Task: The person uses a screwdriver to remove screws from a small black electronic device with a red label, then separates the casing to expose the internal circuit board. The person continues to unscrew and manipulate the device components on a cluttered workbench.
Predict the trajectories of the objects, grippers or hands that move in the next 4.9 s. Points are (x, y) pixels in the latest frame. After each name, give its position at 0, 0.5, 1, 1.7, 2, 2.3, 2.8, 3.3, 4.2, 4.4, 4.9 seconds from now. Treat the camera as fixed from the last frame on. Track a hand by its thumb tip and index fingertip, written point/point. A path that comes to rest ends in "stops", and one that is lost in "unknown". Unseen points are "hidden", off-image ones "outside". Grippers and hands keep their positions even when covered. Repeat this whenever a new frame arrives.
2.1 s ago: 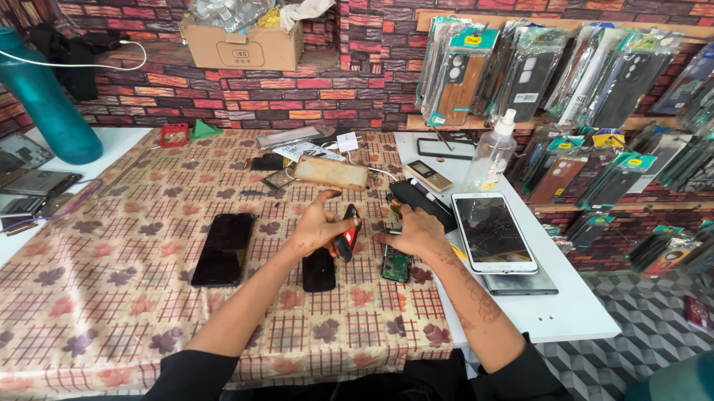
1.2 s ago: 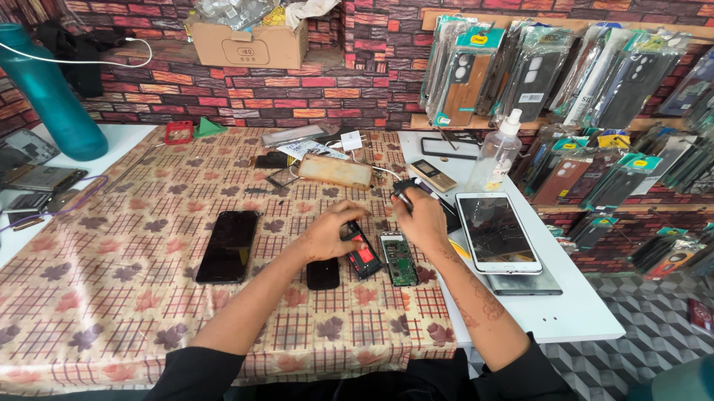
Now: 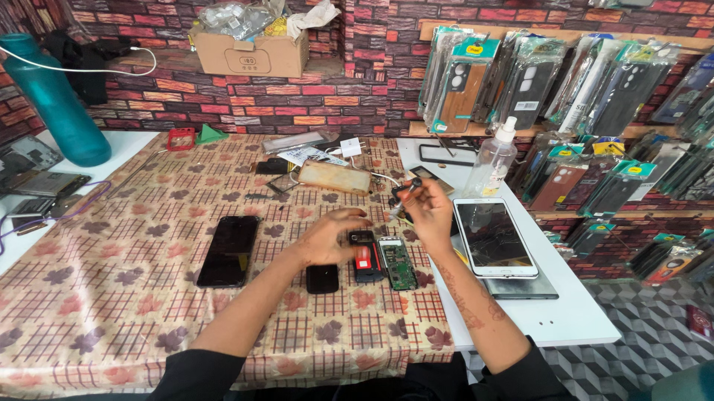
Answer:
black phone housing with red label: (365, 256) (354, 238) (351, 235) stops
small precision screwdriver: (404, 200) (385, 212) (377, 219) stops
left hand: (360, 257)/(367, 225) (357, 262)/(360, 235) (353, 256)/(356, 234) (355, 255)/(357, 233) (353, 256)/(357, 233) (355, 256)/(357, 233) (353, 256)/(358, 232) (353, 243)/(351, 222) (350, 243)/(349, 227) stops
right hand: (403, 192)/(407, 183) (381, 213)/(392, 199) (373, 217)/(384, 205) (373, 218)/(383, 205) (374, 218)/(384, 204) (376, 218)/(382, 203) (369, 221)/(377, 205) (371, 223)/(378, 205) (364, 229)/(371, 207) (370, 225)/(375, 203) (366, 226)/(373, 201)

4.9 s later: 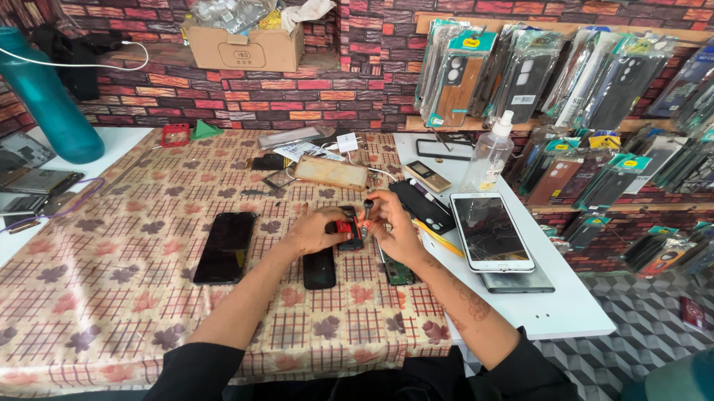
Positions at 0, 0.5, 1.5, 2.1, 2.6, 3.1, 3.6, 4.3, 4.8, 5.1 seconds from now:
black phone housing with red label: (348, 228) (349, 229) (348, 230) (348, 229) (346, 210) (345, 218) (349, 205) (341, 203) (341, 206) (344, 212)
small precision screwdriver: (367, 214) (364, 216) (363, 218) (372, 213) (388, 195) (365, 219) (372, 227) (378, 226) (378, 224) (380, 215)
left hand: (347, 239)/(343, 222) (348, 240)/(343, 220) (348, 241)/(344, 222) (348, 241)/(347, 224) (347, 226)/(330, 178) (334, 227)/(343, 211) (346, 222)/(349, 217) (339, 227)/(350, 216) (341, 226)/(352, 213) (344, 226)/(357, 211)
right hand: (362, 222)/(368, 197) (364, 224)/(363, 203) (366, 225)/(366, 204) (371, 221)/(374, 198) (386, 205)/(387, 180) (357, 235)/(361, 205) (371, 231)/(368, 212) (374, 231)/(370, 215) (374, 229)/(373, 212) (375, 221)/(381, 212)

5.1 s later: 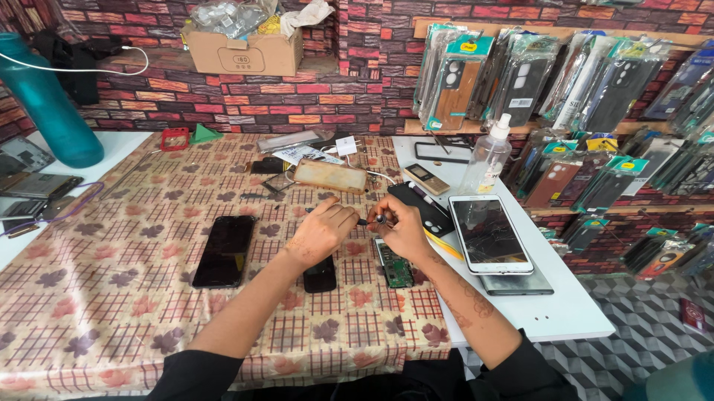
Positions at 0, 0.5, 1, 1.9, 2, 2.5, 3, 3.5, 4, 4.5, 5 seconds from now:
black phone housing with red label: (344, 216) (342, 212) (339, 207) (339, 210) (339, 211) (353, 221) (353, 232) (349, 218) (349, 218) (350, 219) (356, 222)
small precision screwdriver: (379, 219) (381, 224) (381, 227) (381, 230) (381, 231) (399, 208) (416, 200) (409, 206) (412, 207) (412, 207) (409, 212)
left hand: (343, 230)/(356, 215) (341, 228)/(355, 214) (344, 229)/(354, 217) (344, 233)/(355, 217) (345, 233)/(355, 217) (347, 222)/(359, 211) (356, 226)/(359, 213) (358, 225)/(359, 209) (355, 228)/(360, 209) (354, 227)/(359, 210) (355, 239)/(362, 221)
right hand: (374, 226)/(380, 216) (372, 227)/(381, 216) (378, 230)/(384, 214) (381, 230)/(376, 220) (382, 230)/(378, 220) (382, 208)/(390, 202) (416, 187)/(409, 196) (404, 200)/(401, 201) (406, 203)/(403, 204) (404, 203)/(403, 205) (387, 211)/(393, 214)

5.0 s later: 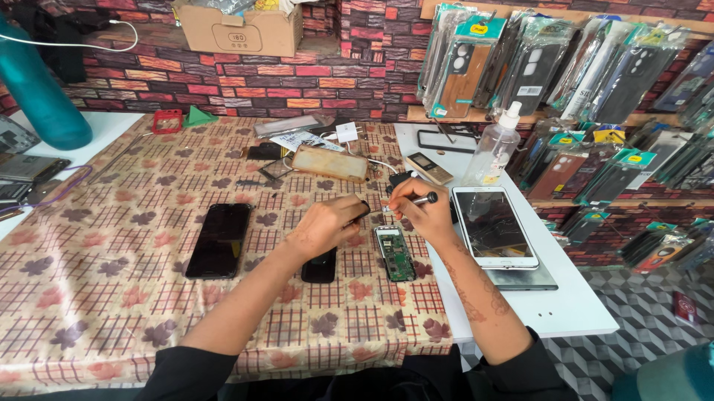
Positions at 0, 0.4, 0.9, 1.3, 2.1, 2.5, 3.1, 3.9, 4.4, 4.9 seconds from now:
black phone housing with red label: (357, 212) (341, 214) (357, 209) (341, 209) (359, 208) (355, 215) (344, 179) stops
small precision screwdriver: (413, 202) (395, 206) (407, 193) (388, 207) (398, 197) (397, 200) (403, 193) (397, 194) (388, 202) (390, 201)
left hand: (356, 229)/(363, 210) (355, 236)/(362, 221) (347, 221)/(362, 206) (337, 215)/(359, 200) (318, 235)/(320, 221) (322, 226)/(322, 205) (351, 203)/(340, 173) (352, 201)/(338, 171) (358, 205)/(341, 167) (359, 210)/(345, 169)
right hand: (390, 200)/(396, 203) (372, 211)/(381, 213) (394, 186)/(395, 196) (370, 209)/(371, 201) (388, 203)/(388, 207) (384, 203)/(387, 209) (380, 196)/(374, 198) (376, 202)/(371, 206) (371, 207)/(369, 202) (374, 199)/(377, 199)

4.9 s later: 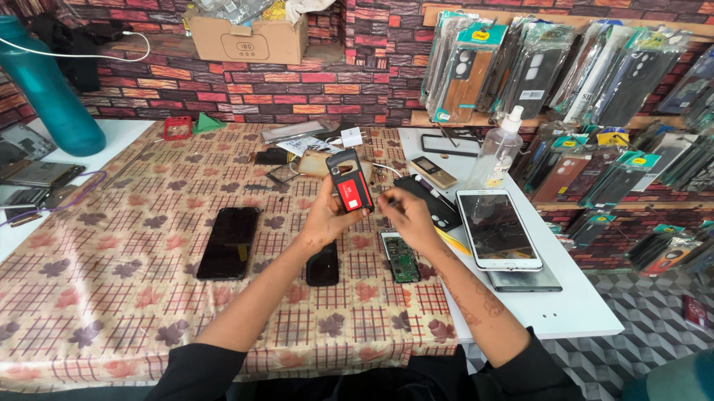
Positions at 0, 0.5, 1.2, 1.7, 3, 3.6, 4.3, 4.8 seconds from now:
black phone housing with red label: (350, 183) (336, 176) (332, 177) (339, 180) (347, 189) (353, 200) (361, 238) (359, 239)
small precision screwdriver: (395, 204) (405, 194) (394, 204) (390, 204) (383, 207) stops
left hand: (365, 213)/(350, 173) (348, 197)/(334, 164) (343, 199)/(327, 163) (348, 201)/(334, 164) (351, 212)/(333, 169) (354, 216)/(355, 199) (365, 244)/(339, 238) (354, 256)/(363, 215)
right hand: (380, 202)/(382, 202) (399, 188)/(395, 186) (379, 207)/(382, 198) (384, 204)/(395, 187) (384, 208)/(396, 193) (370, 221)/(379, 202) (378, 214)/(388, 189) (378, 218)/(390, 195)

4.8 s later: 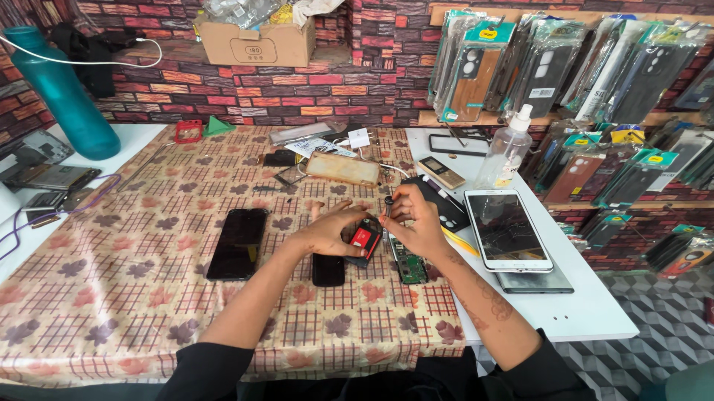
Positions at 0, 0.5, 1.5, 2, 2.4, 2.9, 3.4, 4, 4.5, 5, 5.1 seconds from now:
small precision screwdriver: (388, 209) (393, 205) (370, 218) (377, 227) (391, 214) (400, 223) (399, 231) (395, 236) (396, 238) stops
small black phone back cover: (328, 267) (328, 267) (329, 258) (323, 260) (323, 260) (325, 254) (328, 263) (333, 264) (336, 255) stops
left hand: (359, 258)/(368, 217) (353, 257)/(349, 203) (319, 232)/(340, 227) (349, 227)/(347, 207) (371, 274)/(367, 223) (331, 275)/(345, 221) (339, 273)/(347, 213) (360, 251)/(353, 188) (334, 264)/(345, 225) (343, 256)/(355, 215) (348, 256)/(356, 215)
right hand: (382, 219)/(394, 197) (387, 208)/(403, 192) (373, 220)/(385, 207) (375, 223)/(380, 206) (386, 214)/(393, 196) (390, 247)/(406, 209) (392, 251)/(408, 216) (391, 255)/(403, 222) (392, 254)/(402, 227) stops

